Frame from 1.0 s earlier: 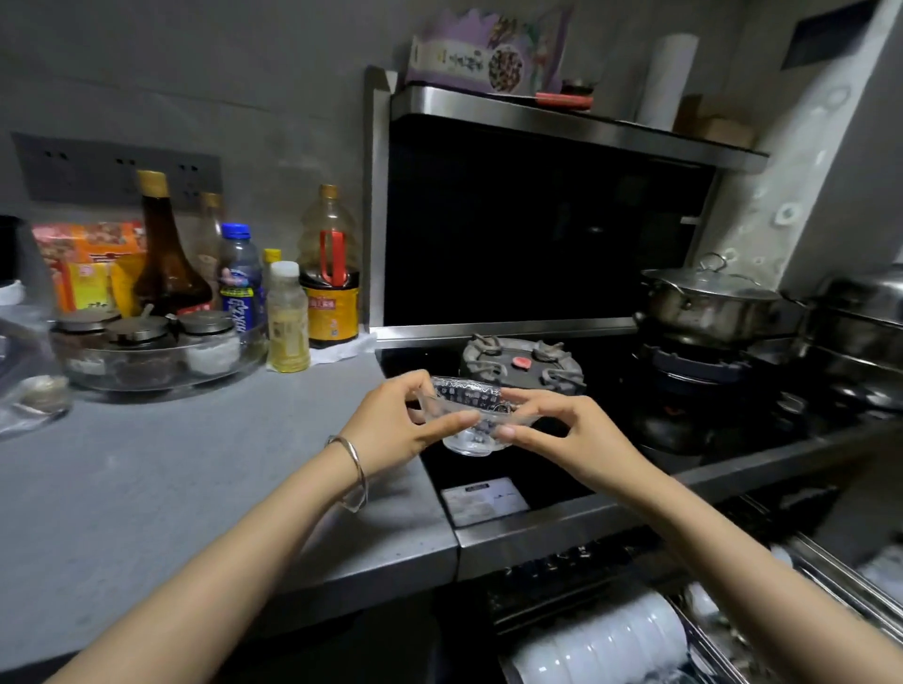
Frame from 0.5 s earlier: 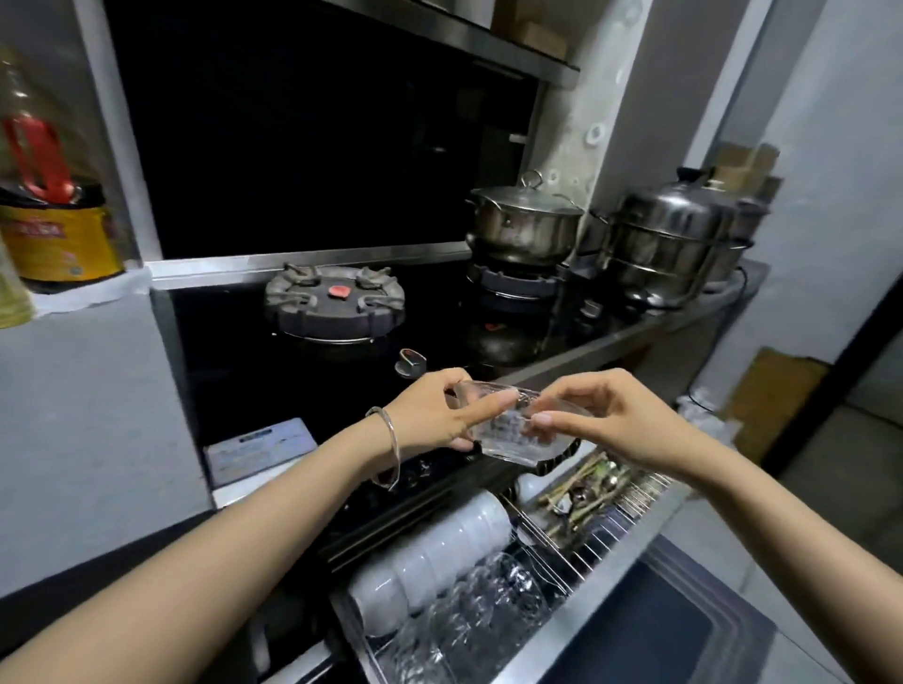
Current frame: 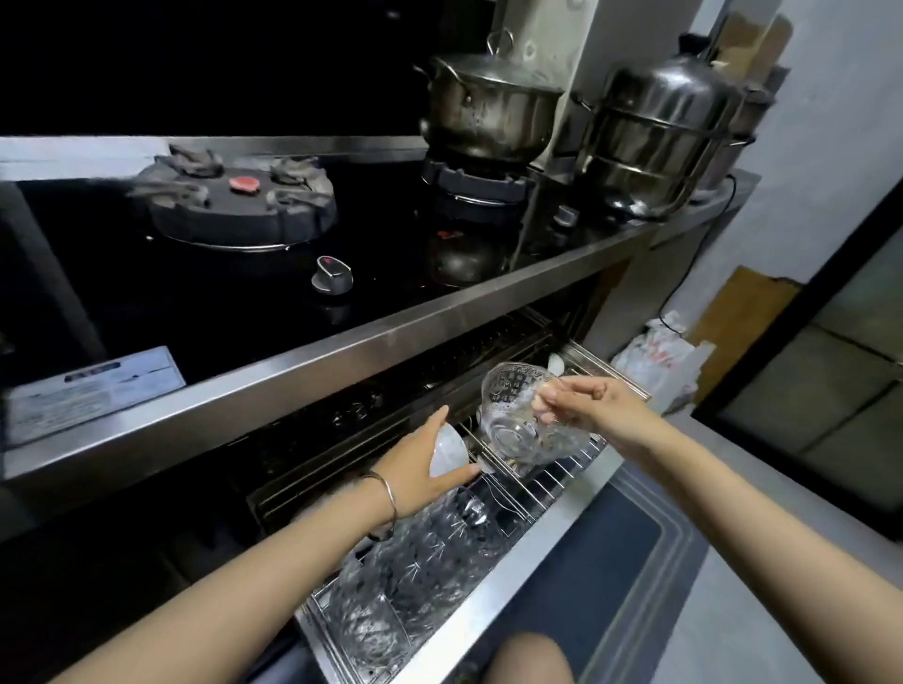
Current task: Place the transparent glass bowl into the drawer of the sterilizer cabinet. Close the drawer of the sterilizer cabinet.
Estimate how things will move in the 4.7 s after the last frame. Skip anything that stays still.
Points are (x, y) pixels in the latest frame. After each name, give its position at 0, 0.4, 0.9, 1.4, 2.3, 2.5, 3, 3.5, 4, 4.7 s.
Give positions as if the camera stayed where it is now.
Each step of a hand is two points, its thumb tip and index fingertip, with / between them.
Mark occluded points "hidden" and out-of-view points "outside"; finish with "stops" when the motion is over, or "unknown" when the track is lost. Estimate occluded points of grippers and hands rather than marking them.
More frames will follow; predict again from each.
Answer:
transparent glass bowl: (518, 412) (508, 454) (503, 491) (498, 493) (496, 494) (495, 499) (490, 504) (490, 504) hidden hidden
steel sterilizer cabinet drawer: (487, 522) (487, 522) (487, 522) (487, 522) (487, 522) (487, 522) (487, 522) (500, 573) (470, 535) (424, 456)
left hand: (482, 467)/(446, 401) (471, 526)/(442, 455) (470, 533)/(441, 464) (471, 532)/(441, 463) (470, 533)/(441, 466) (470, 533)/(441, 467) (466, 528)/(439, 462) (390, 527)/(371, 419) (246, 487)/(203, 359) (256, 488)/(216, 363)
right hand: (539, 394)/(530, 397) (509, 427)/(510, 441) (497, 458)/(499, 470) (489, 458)/(495, 471) (482, 473)/(476, 488) (481, 478)/(486, 480) (501, 440)/(497, 435) (443, 612)/(538, 531) (388, 567)/(460, 481) (328, 465)/(387, 392)

